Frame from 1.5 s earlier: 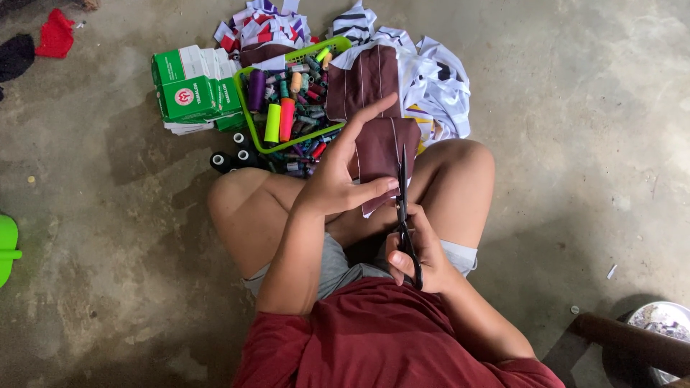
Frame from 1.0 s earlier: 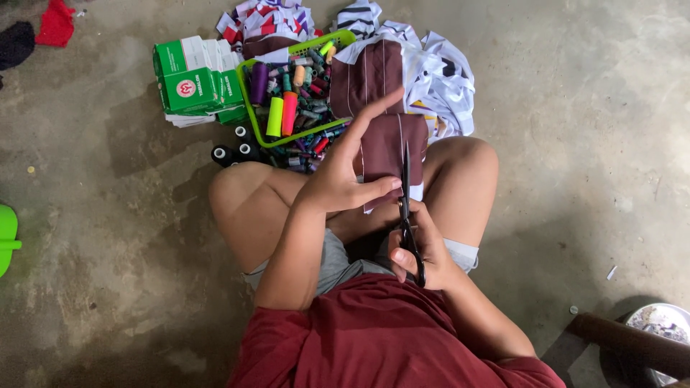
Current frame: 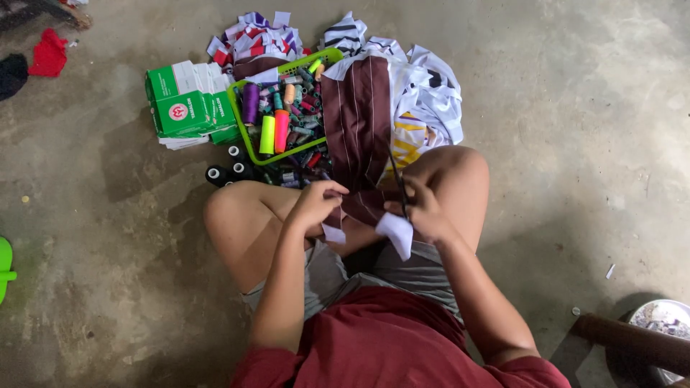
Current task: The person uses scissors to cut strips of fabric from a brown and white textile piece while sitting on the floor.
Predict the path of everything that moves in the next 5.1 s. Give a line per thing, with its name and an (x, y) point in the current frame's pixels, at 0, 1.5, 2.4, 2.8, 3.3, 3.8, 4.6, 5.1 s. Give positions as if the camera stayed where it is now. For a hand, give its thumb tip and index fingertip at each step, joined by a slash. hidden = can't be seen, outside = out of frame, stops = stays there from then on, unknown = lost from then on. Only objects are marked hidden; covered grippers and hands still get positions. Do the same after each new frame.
black scissors: (402, 194) (398, 205) (427, 208) (419, 219) (414, 221) (415, 224) (406, 220) (403, 220)
brown and white striped fabric: (361, 149) (364, 141) (371, 125) (375, 122) (371, 127) (370, 133) (374, 138) (371, 139)
left hand: (340, 201)/(349, 193) (371, 192)/(379, 184) (394, 147)/(397, 105) (402, 157)/(402, 99) (397, 167)/(397, 105) (396, 172)/(398, 113) (404, 194)/(392, 118) (400, 198)/(389, 120)
right hand: (375, 206)/(385, 178) (401, 226)/(390, 193) (445, 252)/(416, 192) (442, 274)/(411, 207) (440, 276)/(405, 211) (444, 280)/(407, 215) (415, 271)/(399, 205) (413, 273)/(397, 206)

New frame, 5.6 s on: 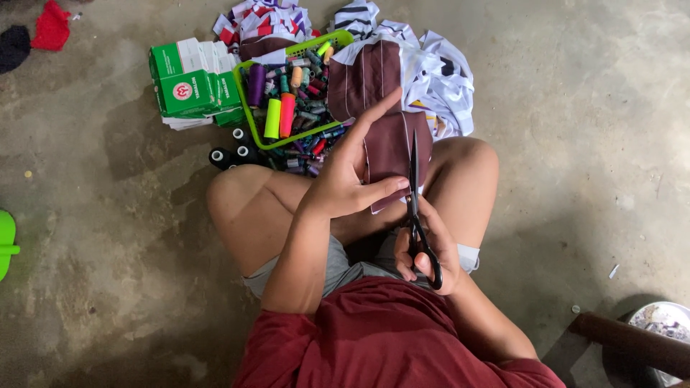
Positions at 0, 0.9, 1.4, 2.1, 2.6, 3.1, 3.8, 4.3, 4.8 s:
black scissors: (414, 207) (413, 208) (413, 207) (413, 211) (411, 211) (409, 210) (407, 211) (403, 186) (395, 179)
brown and white striped fabric: (385, 119) (385, 119) (386, 116) (384, 122) (384, 123) (382, 124) (381, 126) (370, 107) (373, 105)
left hand: (411, 184)/(400, 92) (415, 185)/(400, 98) (415, 187)/(399, 96) (414, 188)/(400, 97) (411, 189)/(397, 98) (410, 190)/(397, 97) (410, 190)/(397, 101) (347, 160)/(345, 154) (347, 143)/(344, 128)
right hand: (422, 261)/(411, 194) (420, 260)/(408, 194) (420, 262)/(409, 195) (419, 266)/(410, 197) (415, 267)/(408, 201) (406, 264)/(407, 201) (398, 258)/(405, 201) (394, 205)/(397, 173) (394, 206)/(391, 171)

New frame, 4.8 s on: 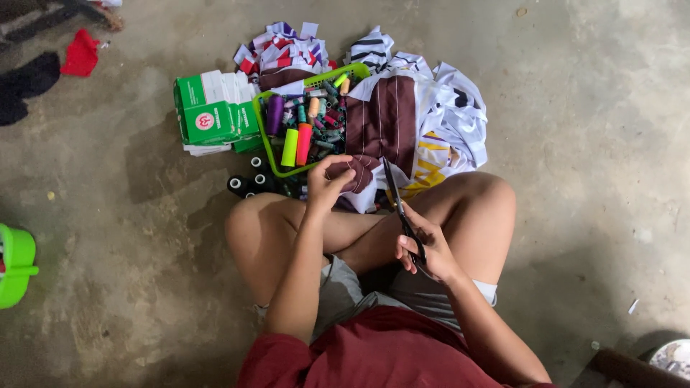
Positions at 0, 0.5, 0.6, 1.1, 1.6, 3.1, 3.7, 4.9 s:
black scissors: (400, 210) (396, 213) (395, 211) (397, 211) (408, 214) (403, 201) (422, 199) (452, 159)
left hand: (353, 171)/(350, 156) (366, 167)/(369, 138) (369, 172)/(369, 134) (370, 161)/(376, 148) (384, 159)/(386, 115) (379, 162)/(370, 130) (367, 181)/(377, 175) (368, 157)/(379, 149)
right hand: (399, 237)/(397, 201) (395, 246)/(393, 206) (395, 248)/(393, 207) (397, 246)/(396, 207) (410, 259)/(407, 208) (414, 223)/(397, 200) (406, 223)/(422, 186) (423, 184)/(467, 145)

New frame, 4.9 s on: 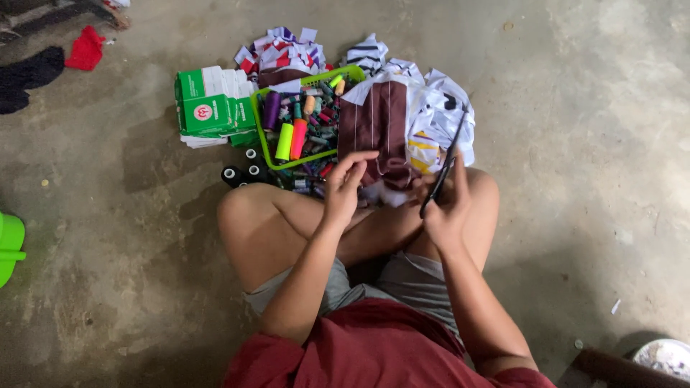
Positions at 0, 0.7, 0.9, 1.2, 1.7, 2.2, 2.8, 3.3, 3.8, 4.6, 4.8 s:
black scissors: (445, 165) (412, 205) (417, 207) (441, 195) (405, 220) (405, 217) (405, 221) stops
brown and white striped fabric: (375, 138) (382, 156) (383, 156) (383, 155) (377, 131) (382, 127) (381, 135) (383, 140) (383, 145) stops
left hand: (365, 162)/(376, 154) (362, 212)/(372, 203) (378, 231)/(382, 203) (373, 219)/(381, 199) (376, 159)/(360, 110) (374, 129)/(362, 80) (389, 167)/(376, 93) (392, 188)/(391, 120) (392, 201)/(388, 130) (395, 205)/(390, 125) (396, 205)/(391, 124)
right hand: (417, 190)/(460, 152) (395, 228)/(416, 195) (397, 228)/(419, 196) (415, 217)/(447, 180) (406, 253)/(398, 206) (405, 253)/(398, 204) (409, 259)/(395, 208) (400, 265)/(399, 207) (396, 267)/(396, 208) (392, 260)/(396, 210) (391, 259)/(396, 210)

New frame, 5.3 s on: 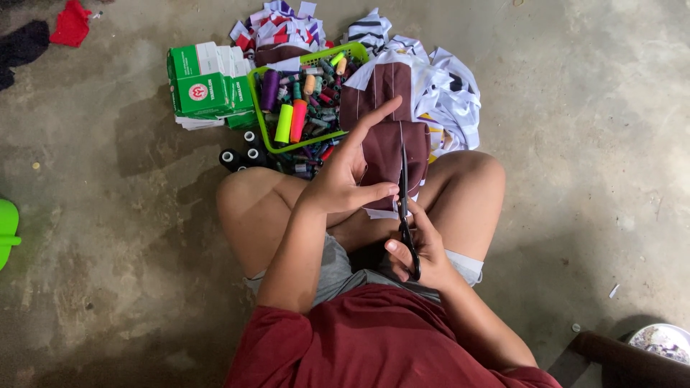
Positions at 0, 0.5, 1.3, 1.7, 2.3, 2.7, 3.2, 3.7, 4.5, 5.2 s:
black scissors: (403, 210) (424, 171) (455, 138) (454, 158) (484, 183) (441, 166) (431, 146) (426, 137) (413, 173) (440, 154)
brown and white striped fabric: (386, 127) (378, 104) (384, 104) (382, 103) (381, 108) (382, 109) (380, 105) (380, 105) (386, 102) (390, 104)
left hand: (403, 190)/(399, 95) (365, 112)/(367, 99) (378, 119)/(382, 92) (384, 131)/(388, 99) (387, 139)/(398, 116) (379, 136)/(390, 113) (376, 135)/(387, 107) (368, 144)/(383, 120) (389, 125)/(383, 60) (396, 122)/(389, 61)
right hand: (390, 243)/(397, 194) (405, 198)/(421, 162) (426, 158)/(473, 120) (417, 169)/(463, 133) (417, 188)/(468, 148) (401, 186)/(447, 137) (402, 168)/(435, 131) (417, 173)/(432, 120) (418, 207)/(402, 165) (445, 195)/(430, 141)

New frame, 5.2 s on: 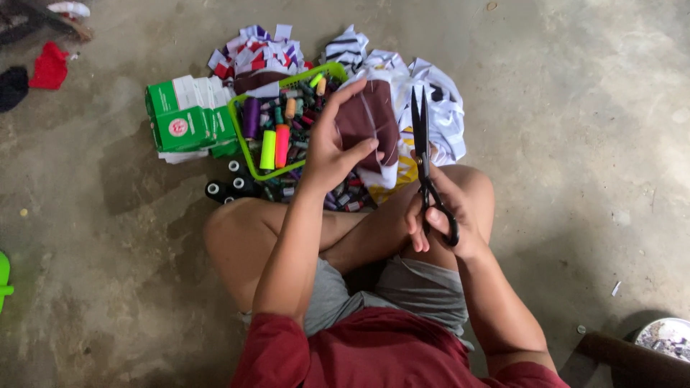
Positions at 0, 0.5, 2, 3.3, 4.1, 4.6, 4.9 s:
black scissors: (424, 170) (404, 198) (397, 205) (403, 215) (396, 194) (405, 192) (406, 193)
brown and white striped fabric: (369, 123) (374, 124) (367, 133) (364, 132) (360, 142) stops
left hand: (377, 140)/(364, 80) (387, 144)/(376, 81) (387, 173)/(371, 96) (381, 171)/(365, 98) (383, 225)/(388, 207) (366, 224)/(373, 208) (366, 223)/(373, 210)
right hand: (432, 213)/(413, 156) (419, 237)/(391, 186) (395, 240)/(389, 189) (388, 247)/(393, 197) (373, 223)/(397, 180) (393, 225)/(409, 179) (393, 227)/(407, 183)

